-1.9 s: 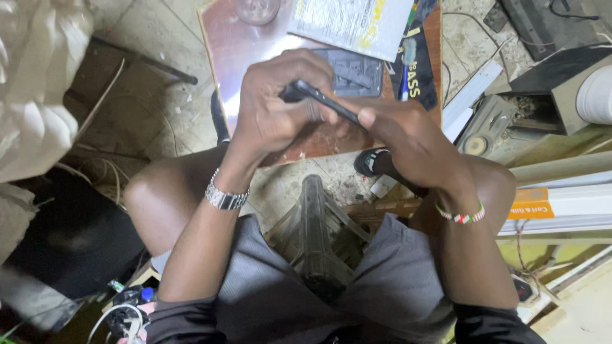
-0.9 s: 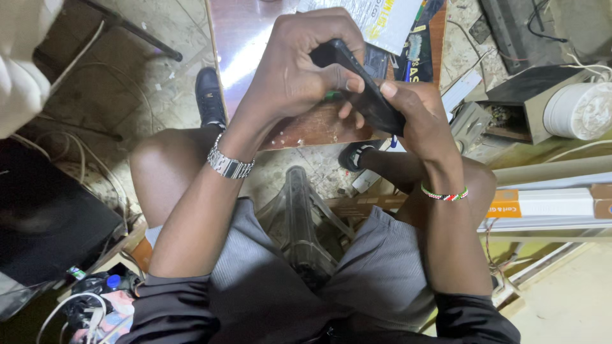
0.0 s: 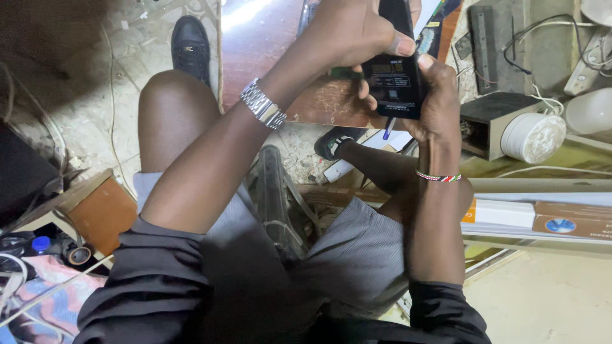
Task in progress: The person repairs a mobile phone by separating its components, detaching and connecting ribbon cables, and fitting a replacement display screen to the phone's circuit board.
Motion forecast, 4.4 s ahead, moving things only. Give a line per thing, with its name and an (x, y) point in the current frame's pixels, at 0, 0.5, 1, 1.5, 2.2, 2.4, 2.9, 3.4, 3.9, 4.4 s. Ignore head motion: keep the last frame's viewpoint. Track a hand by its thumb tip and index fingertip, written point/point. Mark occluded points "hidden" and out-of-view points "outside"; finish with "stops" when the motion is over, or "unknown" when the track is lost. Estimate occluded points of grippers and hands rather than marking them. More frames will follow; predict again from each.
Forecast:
black smartphone with open back: (394, 59) (377, 67) (366, 66) (365, 61) (362, 61) (361, 61) (360, 58) (362, 61) (380, 56) (401, 46)
left hand: (410, 43)/(393, 22) (387, 19)/(369, 44) (378, 16)/(359, 38) (382, 22)/(361, 32) (369, 12)/(359, 25) (380, 24)/(355, 32) (371, 18)/(357, 33) (389, 20)/(367, 55) outside/(347, 16) (355, 5)/(356, 19)
right hand: (428, 48)/(399, 52) (416, 49)/(363, 50) (403, 50)/(354, 48) (400, 45)/(348, 50) (397, 46)/(346, 50) (396, 47)/(344, 52) (400, 46)/(345, 43) (404, 60)/(343, 52) (421, 58)/(365, 41) (446, 47)/(388, 26)

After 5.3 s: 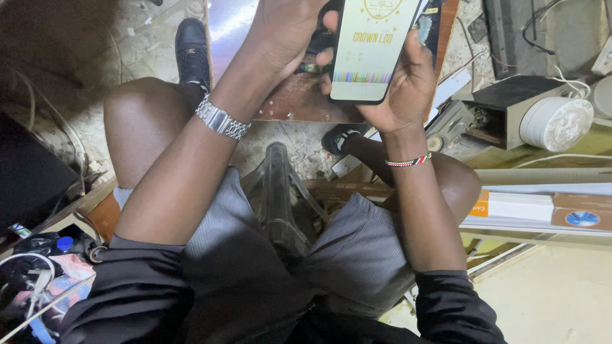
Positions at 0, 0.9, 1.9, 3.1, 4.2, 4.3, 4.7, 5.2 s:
black smartphone with open back: (373, 32) (366, 33) (365, 45) (363, 51) (352, 54) stops
left hand: outside/(339, 6) (364, 20)/outside (371, 29)/(375, 20) (377, 36)/(373, 31) (370, 31)/(372, 31) (370, 36)/(371, 47) (369, 40)/(372, 39) (373, 45)/(370, 53)
right hand: (421, 30)/(364, 13) (357, 55)/(371, 13) (398, 40)/(414, 33) (392, 45)/(408, 38) (381, 39)/(393, 32) (383, 43)/(391, 31) stops

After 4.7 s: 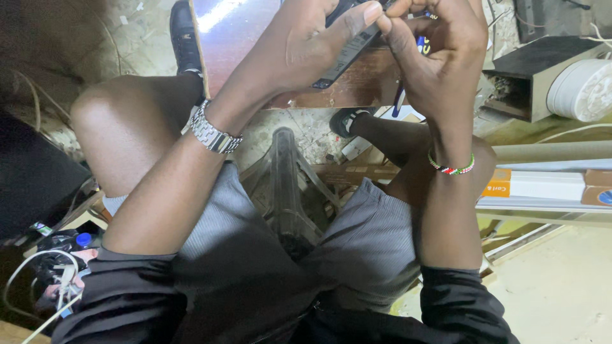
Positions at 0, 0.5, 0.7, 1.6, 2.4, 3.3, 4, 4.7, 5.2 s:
black smartphone with open back: (356, 36) (354, 33) (354, 35) (362, 39) (384, 24) (372, 25) (363, 25) (354, 36) (353, 45)
left hand: (365, 15)/(371, 12) (371, 21)/(370, 28) (367, 14)/(368, 22) (370, 26)/(360, 17) (373, 33)/outside (370, 22)/outside (366, 13)/outside (359, 34)/outside (358, 28)/outside
right hand: (385, 23)/(397, 7) (383, 19)/(392, 7) (385, 14)/(396, 1) (405, 29)/(424, 14) (403, 41)/(411, 25) (397, 36)/(402, 26) (394, 39)/(386, 32) (377, 59)/(378, 41) (371, 64)/(378, 38)

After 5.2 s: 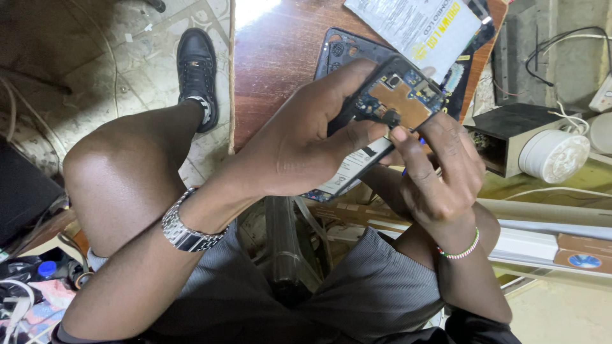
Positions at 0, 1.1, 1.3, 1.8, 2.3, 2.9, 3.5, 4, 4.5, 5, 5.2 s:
black smartphone with open back: (374, 130) (391, 139) (391, 138) (390, 137) (387, 137) (393, 132) (390, 128) (362, 88) (379, 122) (369, 159) (374, 158)
left hand: (386, 125)/(397, 79) (394, 145)/(401, 107) (399, 146)/(406, 107) (398, 141)/(403, 94) (400, 136)/(410, 96) (402, 134)/(408, 89) (400, 138)/(405, 85) (371, 81)/(355, 26) (358, 129)/(361, 45) (342, 173)/(356, 143) (339, 180)/(355, 145)
right hand: (386, 142)/(401, 128) (411, 154)/(404, 125) (415, 144)/(407, 128) (407, 142)/(407, 118) (404, 144)/(409, 108) (410, 129)/(413, 114) (405, 120)/(410, 115) (343, 151)/(437, 55) (367, 161)/(406, 99) (362, 198)/(375, 134) (365, 216)/(386, 136)

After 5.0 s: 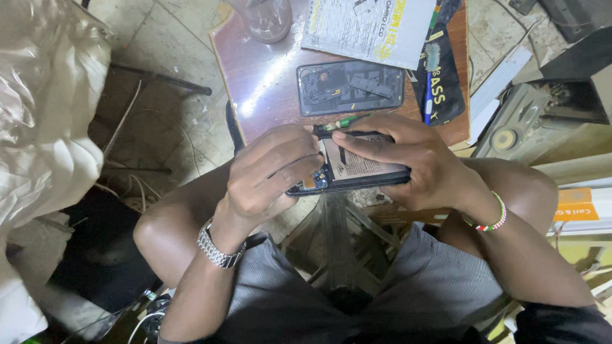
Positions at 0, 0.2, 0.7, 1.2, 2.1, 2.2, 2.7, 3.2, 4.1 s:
black smartphone with open back: (342, 162) (342, 162) (344, 165) (345, 157) (335, 143) (335, 141) (339, 127) (332, 118) (331, 119)
left hand: (316, 182)/(316, 156) (312, 190)/(313, 159) (319, 180)/(318, 163) (310, 155)/(320, 148) (315, 143)/(312, 130) (310, 140)/(313, 127) (329, 118)/(320, 95) (325, 99)/(321, 78) (321, 100)/(319, 85)
right hand: (364, 194)/(340, 140) (364, 210)/(343, 141) (361, 199)/(337, 145) (367, 179)/(332, 139) (359, 139)/(335, 134) (362, 138)/(341, 148) (356, 115)/(331, 124) (350, 102)/(319, 120) (346, 106)/(319, 122)

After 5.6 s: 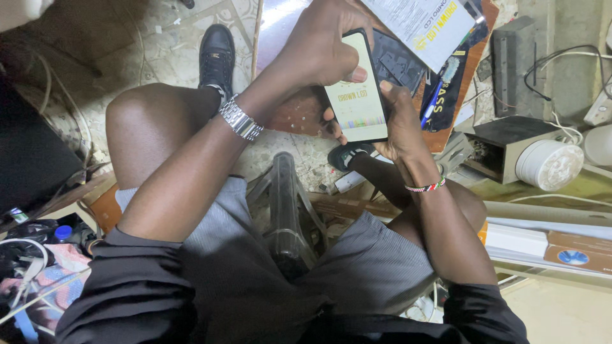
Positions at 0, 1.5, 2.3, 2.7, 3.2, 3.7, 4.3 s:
black smartphone with open back: (354, 88) (362, 95) (367, 88) (386, 86) (430, 77) (470, 55) (481, 71)
left hand: (356, 70)/(362, 49) (323, 75)/(335, 75) (313, 76)/(326, 69) (382, 62)/(393, 38) (428, 26)/(442, 0) (412, 45)/(412, 52) (391, 37)/(387, 56)
right hand: (384, 80)/(342, 89) (367, 149)/(417, 58) (366, 162)/(436, 58) (375, 127)/(378, 82) (413, 109)/(413, 49) (536, 71)/(475, 16) (530, 79)/(498, 27)

